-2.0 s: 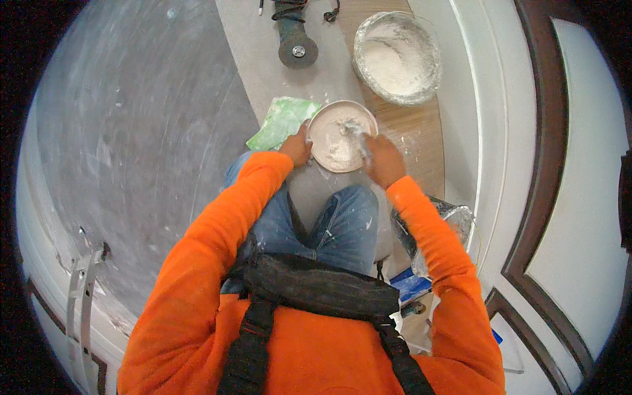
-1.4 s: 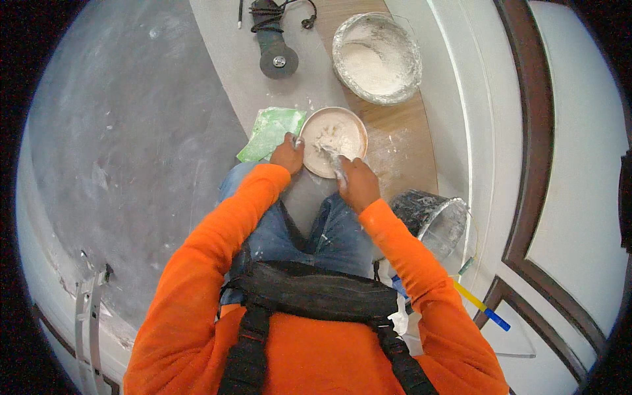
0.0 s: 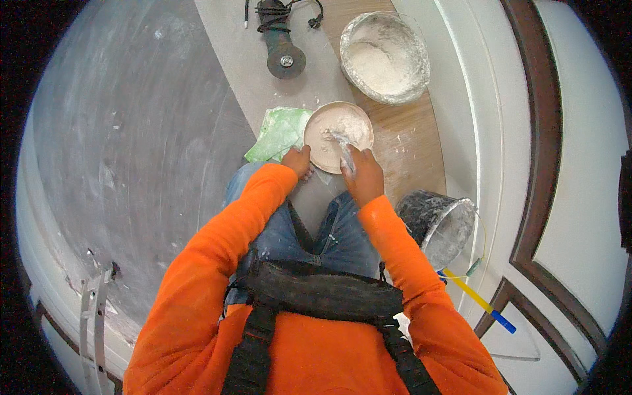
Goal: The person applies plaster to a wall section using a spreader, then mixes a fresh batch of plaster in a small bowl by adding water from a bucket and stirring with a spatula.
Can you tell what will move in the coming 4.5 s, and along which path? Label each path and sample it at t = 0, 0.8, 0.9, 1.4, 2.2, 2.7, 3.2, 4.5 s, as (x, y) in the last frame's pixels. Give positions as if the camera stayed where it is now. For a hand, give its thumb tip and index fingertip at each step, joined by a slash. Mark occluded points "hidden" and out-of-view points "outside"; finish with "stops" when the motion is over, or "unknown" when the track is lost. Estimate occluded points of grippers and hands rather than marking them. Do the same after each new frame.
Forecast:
plaster-covered metal spatula: (345, 151) (331, 162) (349, 166) (349, 141) (360, 143) (349, 149) (377, 133) (351, 147)
left hand: (309, 150)/(306, 156) (305, 158)/(300, 150) (308, 158)/(300, 150) (308, 160)/(296, 146) (312, 159)/(298, 145) (312, 159)/(298, 144) stops
right hand: (342, 168)/(347, 150) (336, 173)/(342, 157) (345, 172)/(353, 157) (346, 150)/(355, 136) (352, 149)/(361, 137) (343, 151)/(354, 144) (373, 129)/(379, 132) (350, 156)/(356, 139)

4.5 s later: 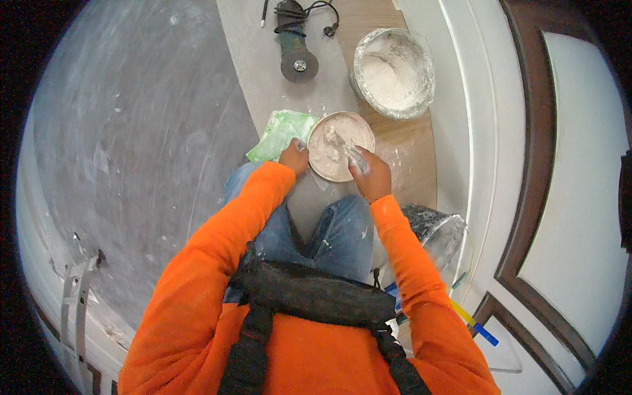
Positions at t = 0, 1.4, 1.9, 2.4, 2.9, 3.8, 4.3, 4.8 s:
plaster-covered metal spatula: (352, 154) (344, 160) (337, 149) (333, 164) (354, 154) (372, 175) (349, 165) (339, 165)
left hand: (306, 147)/(302, 146) (308, 146)/(303, 139) (306, 142)/(305, 138) (305, 138)/(303, 137) stops
right hand: (350, 163)/(357, 147) (340, 169)/(343, 150) (337, 163)/(337, 145) (343, 181)/(333, 168) (350, 166)/(356, 150) (373, 176)/(374, 176) (352, 170)/(357, 159) (340, 174)/(348, 160)

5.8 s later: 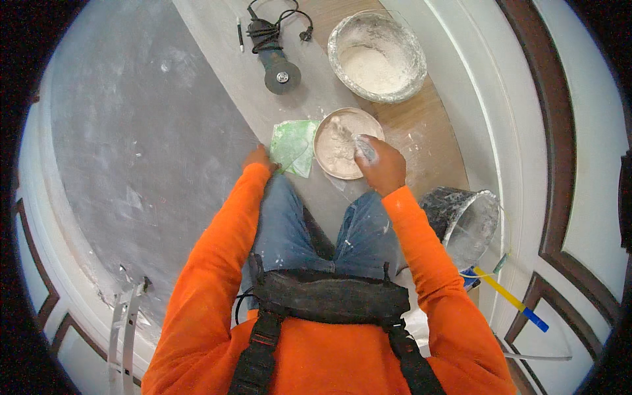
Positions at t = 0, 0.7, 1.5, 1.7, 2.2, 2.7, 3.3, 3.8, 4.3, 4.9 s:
plaster-covered metal spatula: (359, 144) (371, 163) (371, 176) (376, 173) (369, 173) (369, 171) (371, 165) (375, 164) (378, 163) (372, 166)
small green plastic spreader: hidden (331, 160) (353, 152) (337, 141) (358, 158) (350, 143) (355, 157) (355, 163) (334, 133) (352, 154)
left hand: (278, 164)/(261, 145) (318, 176)/(322, 170) (349, 164)/(343, 154) (334, 154)/(327, 148) (355, 174)/(350, 157) (349, 157)/(346, 141) (355, 177)/(354, 156) (355, 181)/(354, 161) (335, 151)/(330, 135) (353, 174)/(352, 154)
right hand: (356, 153)/(363, 135) (376, 177)/(375, 172) (378, 190)/(374, 179) (392, 194)/(383, 186) (365, 190)/(375, 174) (370, 194)/(377, 181) (368, 184)/(376, 171) (372, 182)/(377, 171) (377, 187)/(384, 175) (370, 189)/(383, 171)

